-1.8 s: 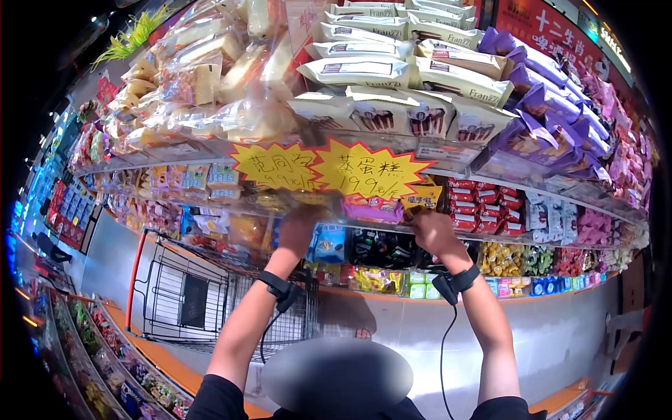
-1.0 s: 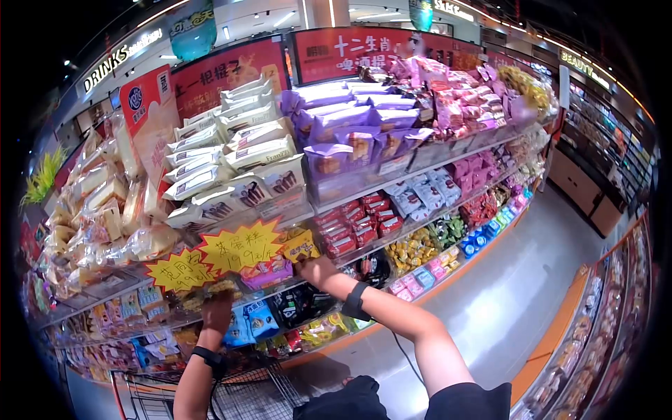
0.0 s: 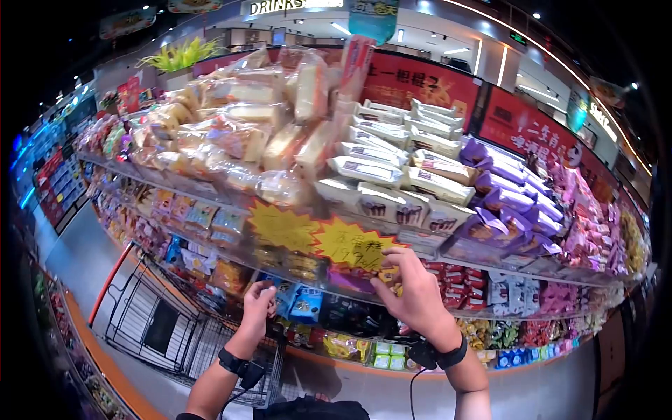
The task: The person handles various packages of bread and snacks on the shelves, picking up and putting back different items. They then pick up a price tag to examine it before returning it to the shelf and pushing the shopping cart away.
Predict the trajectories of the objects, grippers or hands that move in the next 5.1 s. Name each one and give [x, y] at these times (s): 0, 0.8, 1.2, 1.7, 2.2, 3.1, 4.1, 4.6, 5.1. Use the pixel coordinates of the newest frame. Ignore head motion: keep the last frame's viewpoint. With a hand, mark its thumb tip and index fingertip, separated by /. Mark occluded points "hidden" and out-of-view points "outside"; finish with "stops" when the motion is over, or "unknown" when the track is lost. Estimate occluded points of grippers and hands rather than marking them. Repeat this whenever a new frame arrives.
left hand: [273, 289]/[271, 283] [191, 354]/[193, 350] [187, 356]/[191, 358] [191, 373]/[195, 376] [176, 375]/[182, 376] [172, 355]/[176, 357] [167, 318]/[170, 319] [148, 287]/[152, 285] [141, 264]/[144, 260]
right hand: [381, 277]/[391, 266] [303, 268]/[316, 256] unknown

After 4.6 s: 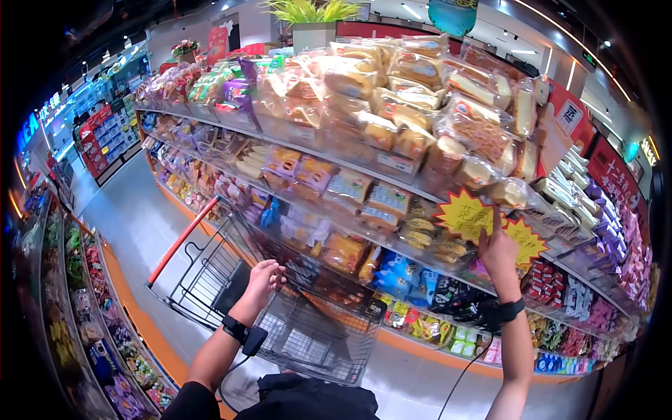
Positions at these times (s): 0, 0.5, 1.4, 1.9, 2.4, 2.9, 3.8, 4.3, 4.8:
small white price tag: hidden hidden hidden hidden [341, 229] [311, 219] [290, 216] stops
left hand: [275, 264]/[276, 261] [254, 233]/[255, 228] [293, 233]/[295, 213] [300, 224]/[301, 203] [308, 232]/[315, 220] [296, 213]/[302, 214] [285, 212]/[297, 212] [284, 214]/[293, 204] [284, 214]/[287, 201]
right hand: [483, 232]/[499, 203] [405, 248]/[416, 240] [376, 242]/[377, 236] [377, 232]/[379, 230] [350, 234]/[355, 233] [322, 233]/[326, 234] [304, 227]/[306, 230] stops

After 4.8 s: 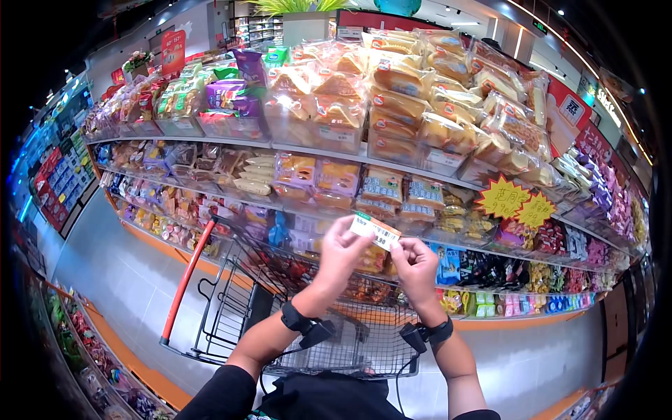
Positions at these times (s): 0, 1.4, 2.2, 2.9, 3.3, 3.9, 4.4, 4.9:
small white price tag: [375, 232] [374, 236] [359, 253] [401, 283] [422, 249] [416, 226] stops
left hand: [371, 235]/[361, 218] [352, 232]/[342, 214] [369, 256]/[362, 235] [401, 285]/[399, 270] [408, 252]/[405, 239] [408, 248]/[405, 228] stops
right hand: [395, 246]/[394, 247] [391, 250]/[391, 249] [376, 270]/[377, 270] [413, 289]/[416, 287] [437, 255]/[438, 254] [428, 235]/[427, 232] [432, 229]/[431, 226] [433, 226]/[432, 225]

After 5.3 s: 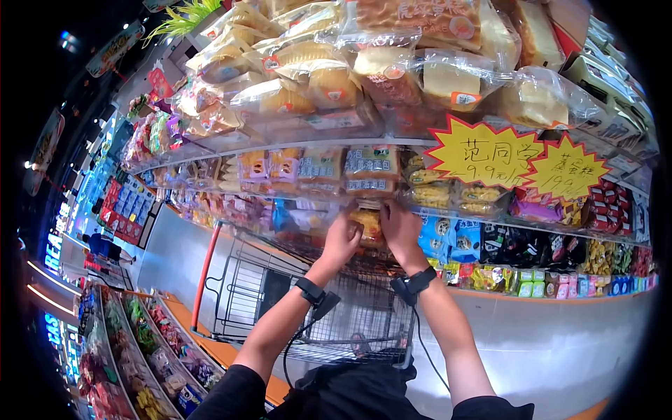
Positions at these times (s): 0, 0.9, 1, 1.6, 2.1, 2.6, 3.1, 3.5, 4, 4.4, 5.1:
small white price tag: hidden hidden hidden hidden [430, 259] [426, 248] [425, 247] [445, 245] [479, 219] [474, 216] [475, 215]
left hand: [357, 227]/[353, 202] [369, 239]/[368, 205] [369, 240]/[368, 205] [377, 251]/[381, 230] [436, 260]/[438, 250] [405, 234]/[409, 231] [401, 238]/[395, 221] [412, 233]/[407, 217] [465, 219]/[464, 214] [456, 224]/[457, 207] [459, 243]/[465, 214]
right hand: [384, 205]/[386, 203] [472, 224]/[479, 215] [477, 222]/[483, 214] [483, 216]/[484, 211] [443, 258]/[444, 256] [442, 264]/[444, 264] [442, 264]/[444, 264] [456, 260]/[459, 262] [493, 228]/[495, 222] [495, 214]/[493, 208] [483, 229]/[484, 225]

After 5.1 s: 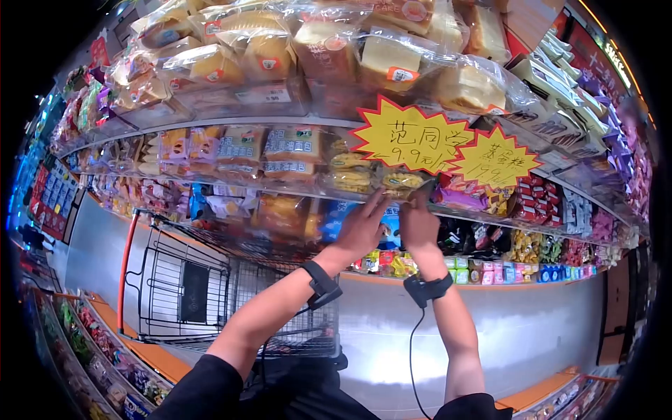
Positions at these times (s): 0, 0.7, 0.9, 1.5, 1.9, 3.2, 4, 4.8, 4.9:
wire shopping cart with red handle: [227, 287] [227, 287] [227, 287] [229, 282] [223, 284] [203, 267] [195, 276] [193, 260] [193, 260]
small white price tag: hidden hidden hidden hidden hidden hidden hidden [140, 238] [135, 252]
left hand: [381, 227]/[387, 199] [303, 287]/[291, 260] [270, 312]/[263, 288] [212, 302]/[207, 290] [219, 301]/[216, 290] [192, 314]/[195, 314] [183, 316]/[185, 319] [138, 245]/[144, 235] [137, 247]/[141, 243]
right hand: [405, 214]/[406, 210] [329, 307]/[337, 292] [308, 327]/[317, 314] [336, 319]/[347, 319] [305, 325]/[320, 322] [267, 322]/[279, 322] [212, 180]/[218, 177] [135, 238]/[145, 233] [129, 248]/[139, 244]

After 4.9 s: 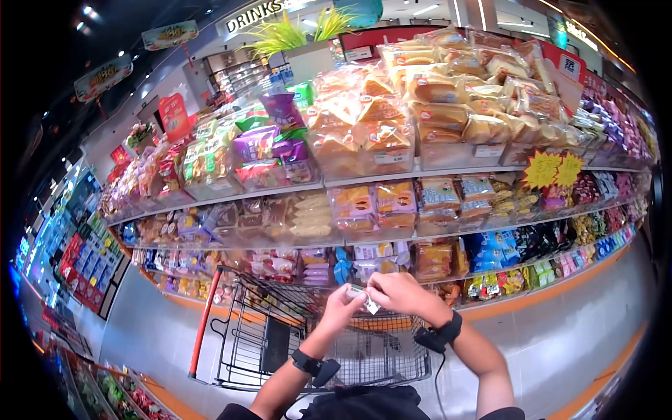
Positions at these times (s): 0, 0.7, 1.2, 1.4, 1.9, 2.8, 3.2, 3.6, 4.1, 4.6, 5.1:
small white price tag: [364, 299] [371, 299] [381, 289] [370, 285] [363, 277] [371, 267] [358, 273] [364, 268] [382, 267] [370, 283] [382, 267]
left hand: [364, 295]/[364, 291] [371, 303]/[364, 283] [368, 291]/[365, 275] [363, 285]/[357, 268] [354, 280]/[351, 270] [350, 277]/[343, 266] [366, 278]/[358, 261] [366, 274]/[356, 256] [346, 277]/[338, 262] [377, 290]/[367, 266] [361, 281]/[350, 259]
right hand: [369, 292]/[375, 287] [382, 306]/[381, 301] [398, 298]/[401, 300] [388, 288]/[394, 282] [377, 275]/[382, 273] [386, 269]/[389, 268] [372, 274]/[377, 272] [386, 263]/[390, 263] [393, 268]/[397, 266] [385, 282]/[389, 280] [394, 269]/[398, 268]

